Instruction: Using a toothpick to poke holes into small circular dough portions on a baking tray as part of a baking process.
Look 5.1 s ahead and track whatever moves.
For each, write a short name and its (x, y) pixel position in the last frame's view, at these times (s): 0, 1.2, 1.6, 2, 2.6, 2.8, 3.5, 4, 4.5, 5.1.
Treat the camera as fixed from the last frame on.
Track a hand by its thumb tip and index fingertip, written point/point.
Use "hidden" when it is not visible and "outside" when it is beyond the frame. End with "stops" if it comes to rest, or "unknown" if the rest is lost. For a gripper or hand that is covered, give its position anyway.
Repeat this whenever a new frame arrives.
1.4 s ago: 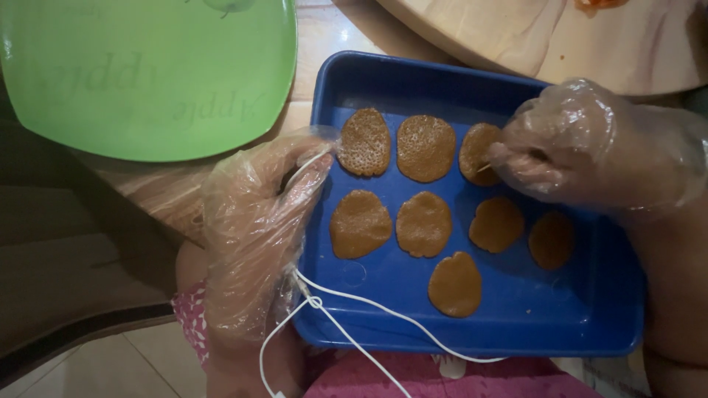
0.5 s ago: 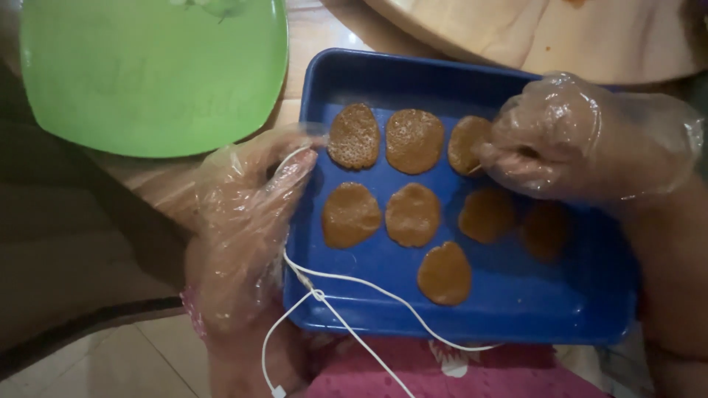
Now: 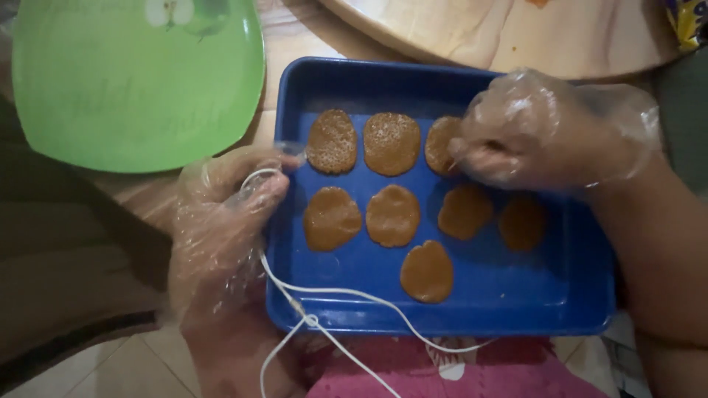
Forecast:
wooden toothpick: (452, 167) hidden hidden hidden hidden hidden hidden (456, 152) (453, 151) (459, 136)
left hand: (291, 172)/(305, 165) (295, 169)/(298, 158) (293, 168)/(297, 156) (291, 177)/(291, 163) outside/(321, 393) (265, 336)/(237, 268) (288, 161)/(293, 123) (283, 169)/(294, 136) (287, 169)/(297, 147) (286, 168)/(299, 147)
right hand: (462, 141)/(502, 159) (465, 146)/(498, 152) (473, 142)/(498, 154) (464, 151)/(476, 162) (485, 143)/(493, 158) (467, 153)/(478, 168) (466, 144)/(492, 152) (471, 140)/(507, 157) (471, 130)/(499, 151) (467, 108)/(495, 140)

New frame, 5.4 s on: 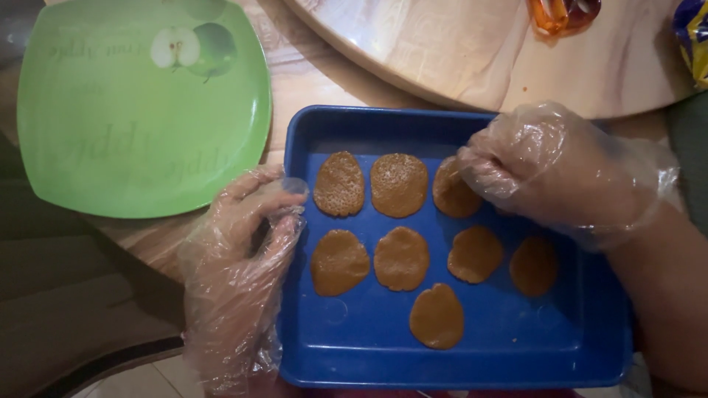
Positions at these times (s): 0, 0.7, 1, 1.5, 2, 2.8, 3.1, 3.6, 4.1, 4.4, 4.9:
wooden toothpick: (456, 175) (458, 165) (457, 163) (455, 163) (455, 160) (456, 161) (459, 158) (466, 150) (462, 161) stops
right hand: (469, 163)/(491, 177) (466, 145)/(505, 189) (471, 144)/(500, 171) (470, 148)/(505, 178) (468, 141)/(507, 177) (471, 141)/(507, 169) (474, 140)/(513, 178) (519, 118)/(495, 124) (473, 142)/(511, 180) (495, 141)/(522, 171) (475, 143)/(512, 180)

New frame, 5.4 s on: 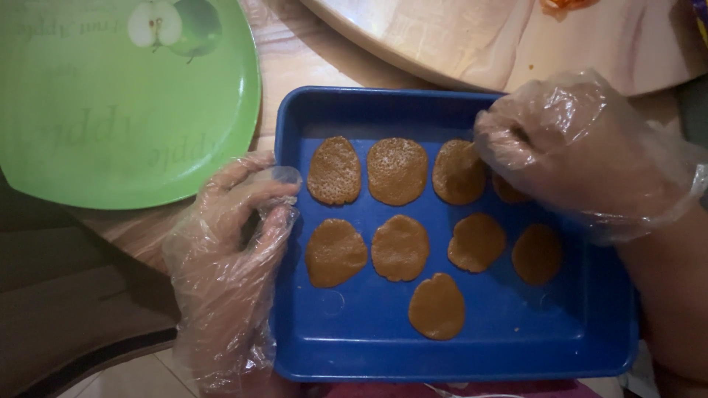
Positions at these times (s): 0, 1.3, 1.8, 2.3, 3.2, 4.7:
left hand: (280, 207)/(293, 187) (164, 163)/(169, 135) unknown
right hand: (503, 138)/(522, 161) (467, 122)/(459, 125) (441, 114)/(432, 104) unknown

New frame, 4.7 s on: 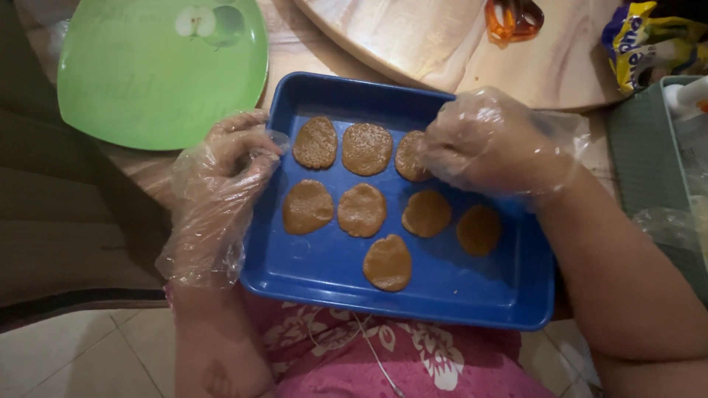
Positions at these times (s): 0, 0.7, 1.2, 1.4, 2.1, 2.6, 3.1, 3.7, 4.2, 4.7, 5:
wooden toothpick: hidden hidden (432, 135) (432, 135) (429, 133) (448, 116) (459, 134) (471, 152) (477, 144) (464, 155) (465, 151)
right hand: (422, 160)/(434, 161) (427, 153)/(441, 153) (436, 113)/(452, 143) (435, 112)/(458, 143) (445, 107)/(465, 128) (465, 91)/(479, 122) (473, 145)/(491, 169) (480, 134)/(495, 154) (482, 127)/(487, 138) (466, 139)/(481, 159) (470, 130)/(492, 151)

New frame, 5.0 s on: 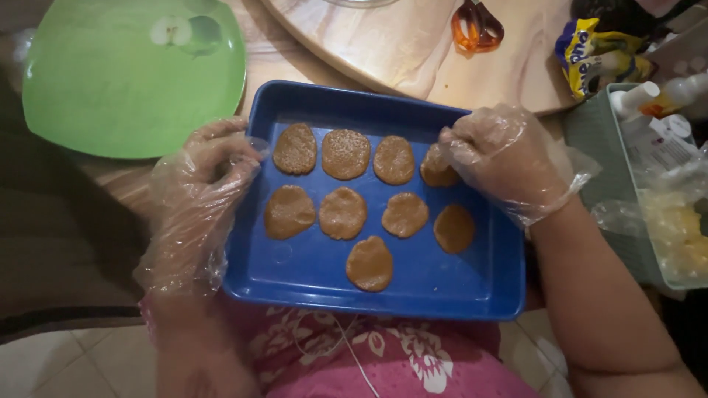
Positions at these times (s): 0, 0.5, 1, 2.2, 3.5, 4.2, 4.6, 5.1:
wooden toothpick: (439, 154) (449, 146) (452, 152) (456, 166) (443, 165) (456, 155) (408, 214) (409, 198)
left hand: (256, 165)/(260, 162) (253, 157)/(260, 158) stops
right hand: (443, 133)/(464, 153) (462, 119)/(474, 139) (462, 142)/(466, 155) (465, 150)/(495, 170) (448, 151)/(467, 165) (464, 141)/(490, 161) (422, 201)/(441, 215) (409, 188)/(443, 204)

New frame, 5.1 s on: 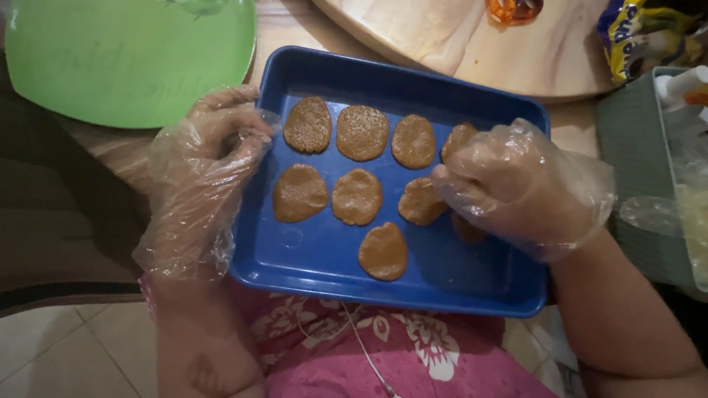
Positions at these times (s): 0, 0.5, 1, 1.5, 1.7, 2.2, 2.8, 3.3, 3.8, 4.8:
wooden toothpick: (431, 188) (434, 184) (430, 188) (422, 205) (421, 204) (416, 215) (423, 220) (428, 213) (445, 202) (429, 219)
right hand: (433, 177)/(468, 196) (438, 165)/(474, 193) (439, 167)/(472, 187) (430, 188)/(464, 201) (424, 187)/(466, 205) (424, 204)/(447, 212) (424, 206)/(459, 218) (436, 196)/(474, 215) (450, 187)/(478, 203) (437, 205)/(478, 225)

